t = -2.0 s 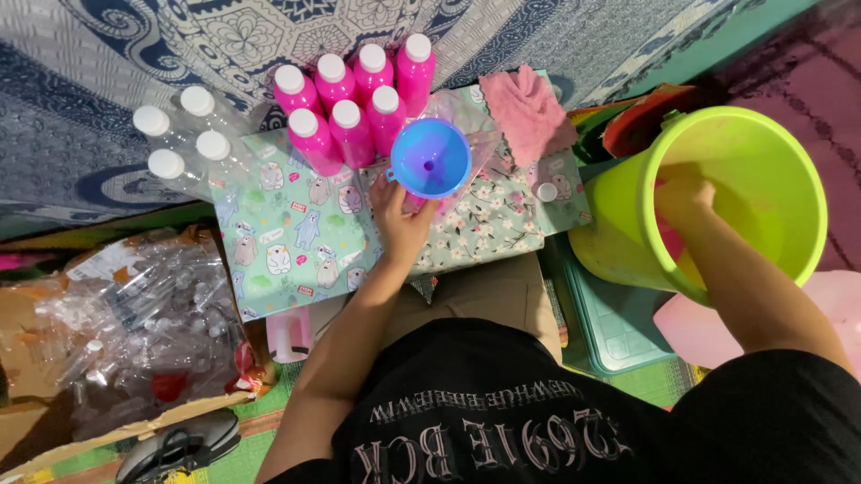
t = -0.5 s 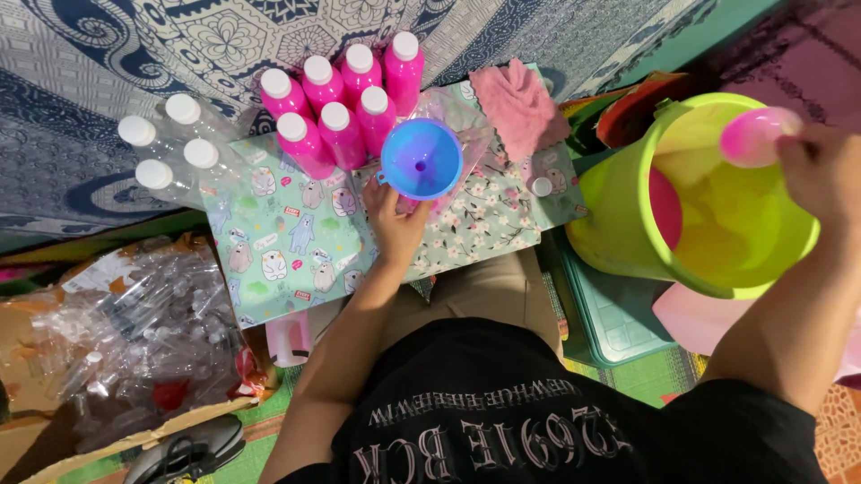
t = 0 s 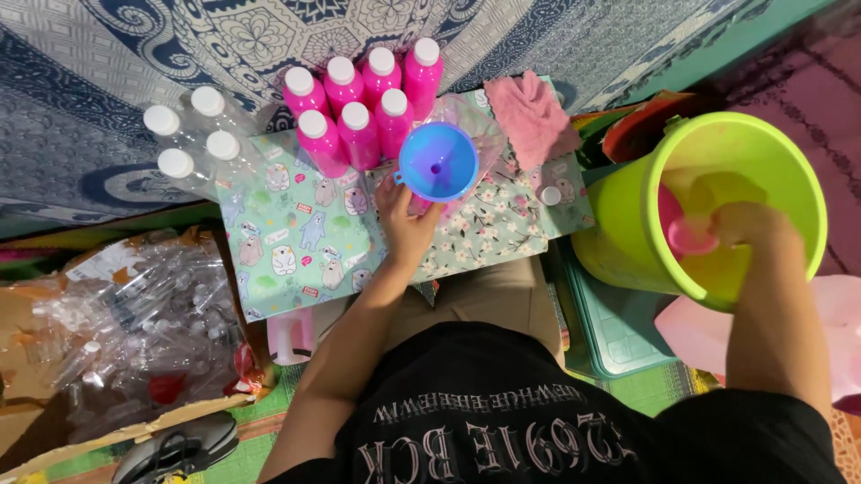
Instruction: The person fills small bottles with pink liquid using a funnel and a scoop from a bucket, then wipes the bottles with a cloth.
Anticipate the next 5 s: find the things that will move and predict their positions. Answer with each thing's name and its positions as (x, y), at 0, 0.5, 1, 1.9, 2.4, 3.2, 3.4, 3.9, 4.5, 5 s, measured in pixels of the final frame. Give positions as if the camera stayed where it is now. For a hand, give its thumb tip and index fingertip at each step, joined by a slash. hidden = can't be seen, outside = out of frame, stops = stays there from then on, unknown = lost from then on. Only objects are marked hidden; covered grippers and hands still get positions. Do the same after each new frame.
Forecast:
translucent pink measuring scoop: (691, 237) (700, 235) (716, 104) (466, 115) (458, 124) (458, 91) (474, 112) (462, 84) (441, 107) (469, 129)
right hand: (737, 243)/(711, 230) (732, 225)/(728, 209) (758, 115)/(749, 115) (510, 119)/(525, 142) (498, 130)/(521, 150) (498, 96)/(517, 117) (525, 130)/(535, 146) (509, 101)/(524, 116) (485, 128)/(501, 142) (512, 149)/(526, 164)

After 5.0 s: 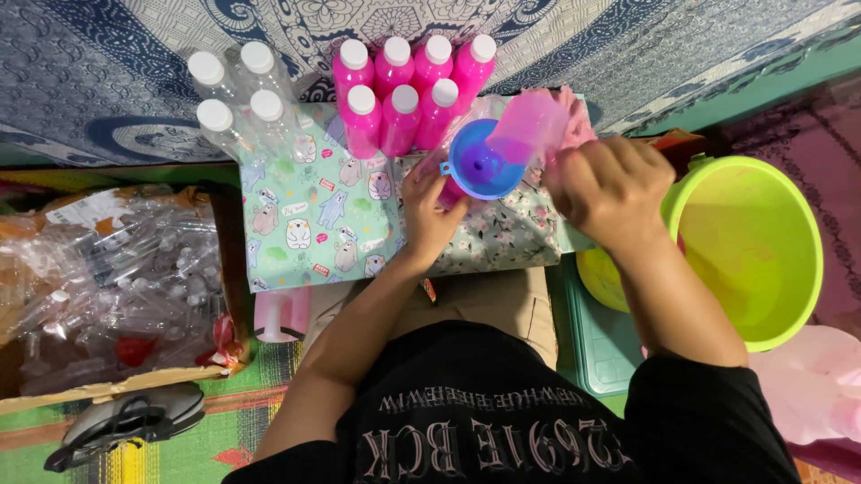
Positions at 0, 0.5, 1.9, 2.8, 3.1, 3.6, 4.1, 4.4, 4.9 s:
translucent pink measuring scoop: (527, 128) (526, 85) (549, 106) (551, 127) (557, 111) (520, 124) (502, 143) (505, 141) (575, 106)
right hand: (568, 154)/(576, 171) (556, 113)/(575, 134) (580, 112)/(588, 140) (581, 136)/(582, 165) (586, 134)/(596, 164) (559, 157)/(563, 173) (539, 168)/(541, 174) (545, 168)/(544, 173) (615, 140)/(612, 158)

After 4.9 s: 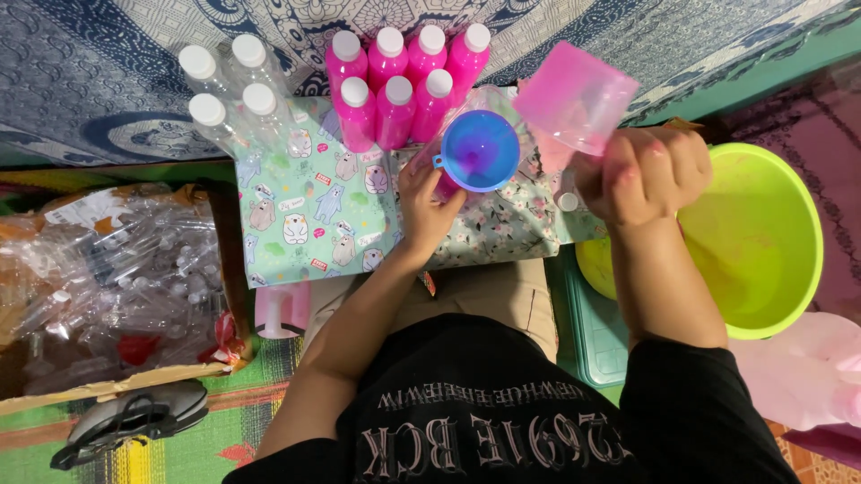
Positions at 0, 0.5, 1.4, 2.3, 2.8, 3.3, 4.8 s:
translucent pink measuring scoop: (573, 97) (495, 140) (536, 111) hidden hidden hidden hidden
right hand: (614, 131)/(611, 149) (535, 157)/(537, 162) (555, 118)/(557, 145) (519, 139)/(529, 146) (531, 116)/(538, 109) (481, 201)/(479, 90) (482, 209)/(487, 127)

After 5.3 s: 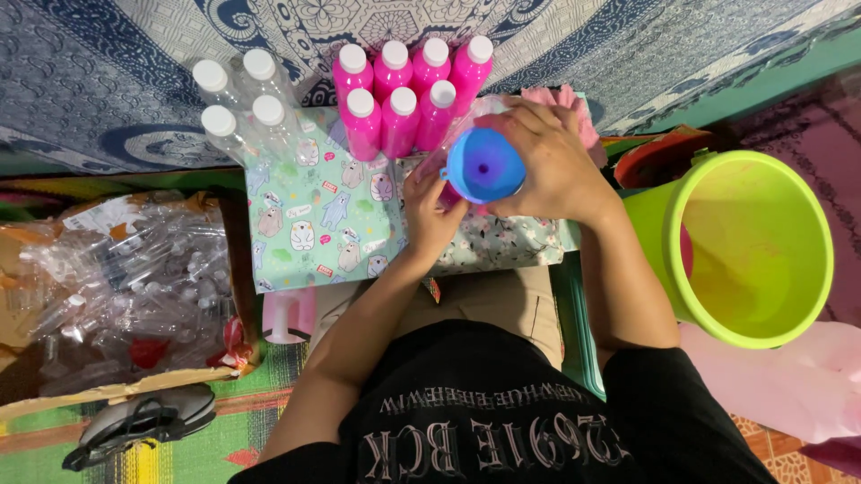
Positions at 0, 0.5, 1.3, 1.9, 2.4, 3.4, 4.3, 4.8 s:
blue plastic funnel: (486, 165) (502, 155) (522, 146) (535, 131) (508, 137) (499, 127) stops
uncapped bottle of pink liquid: (452, 195) (459, 185) (465, 178) (464, 177) (466, 178) stops
left hand: (469, 195)/(457, 161) (469, 196)/(456, 162) (477, 195)/(457, 158) (472, 195)/(454, 159) (473, 195)/(455, 160) (474, 195)/(459, 160) (483, 190)/(461, 156) (486, 189)/(463, 154)
right hand: (497, 210)/(484, 121) (493, 211)/(502, 112) (519, 201)/(523, 101) (515, 173)/(540, 96) (496, 173)/(520, 99) (541, 175)/(565, 107) (564, 163)/(591, 129) (537, 168)/(558, 133)

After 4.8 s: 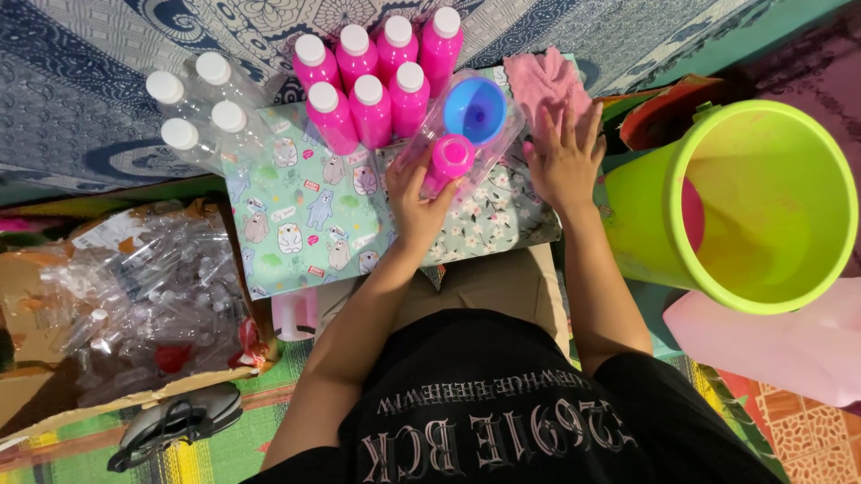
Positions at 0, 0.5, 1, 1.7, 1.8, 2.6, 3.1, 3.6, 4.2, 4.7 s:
right hand: (523, 148)/(543, 108) (535, 129)/(546, 100) (532, 128)/(541, 102) (532, 128)/(553, 97) (531, 129)/(550, 99) (539, 120)/(553, 81) (533, 137)/(533, 101) (537, 132)/(531, 112) (658, 117)/(596, 74) (563, 180)/(578, 149)

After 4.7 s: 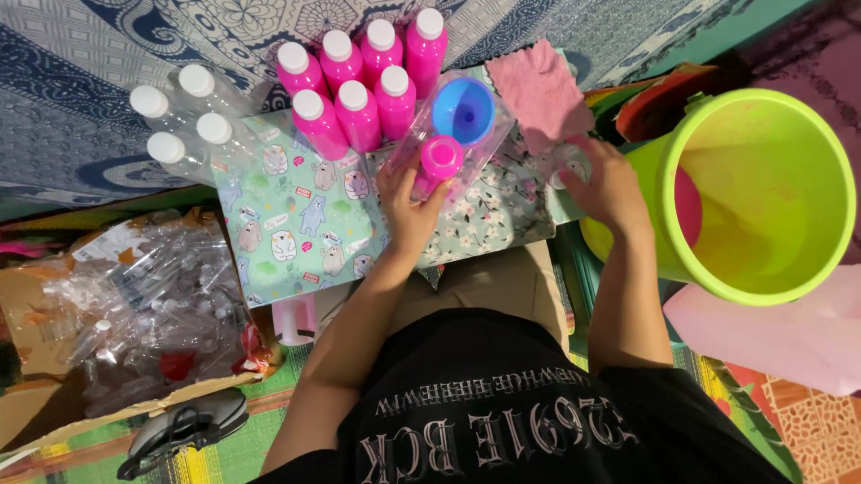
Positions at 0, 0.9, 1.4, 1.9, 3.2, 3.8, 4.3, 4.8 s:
uncapped bottle of pink liquid: (437, 164) (439, 164) (438, 165) (442, 168) (410, 164) (436, 143) (436, 129) (441, 135)
clear plastic tray: (445, 137) (445, 137) (445, 137) (446, 144) (440, 196) stops
left hand: (456, 179)/(426, 148) (459, 178)/(426, 146) (457, 180)/(425, 149) (455, 182)/(426, 155) (438, 178)/(399, 154) (456, 167)/(418, 137) (451, 159)/(419, 123) (461, 158)/(426, 118)
right hand: (556, 177)/(569, 145) (547, 174)/(557, 152) (493, 151)/(508, 116) (487, 160)/(523, 102) (507, 149)/(551, 95) (486, 160)/(497, 76) (517, 130)/(518, 60) (530, 145)/(522, 78)

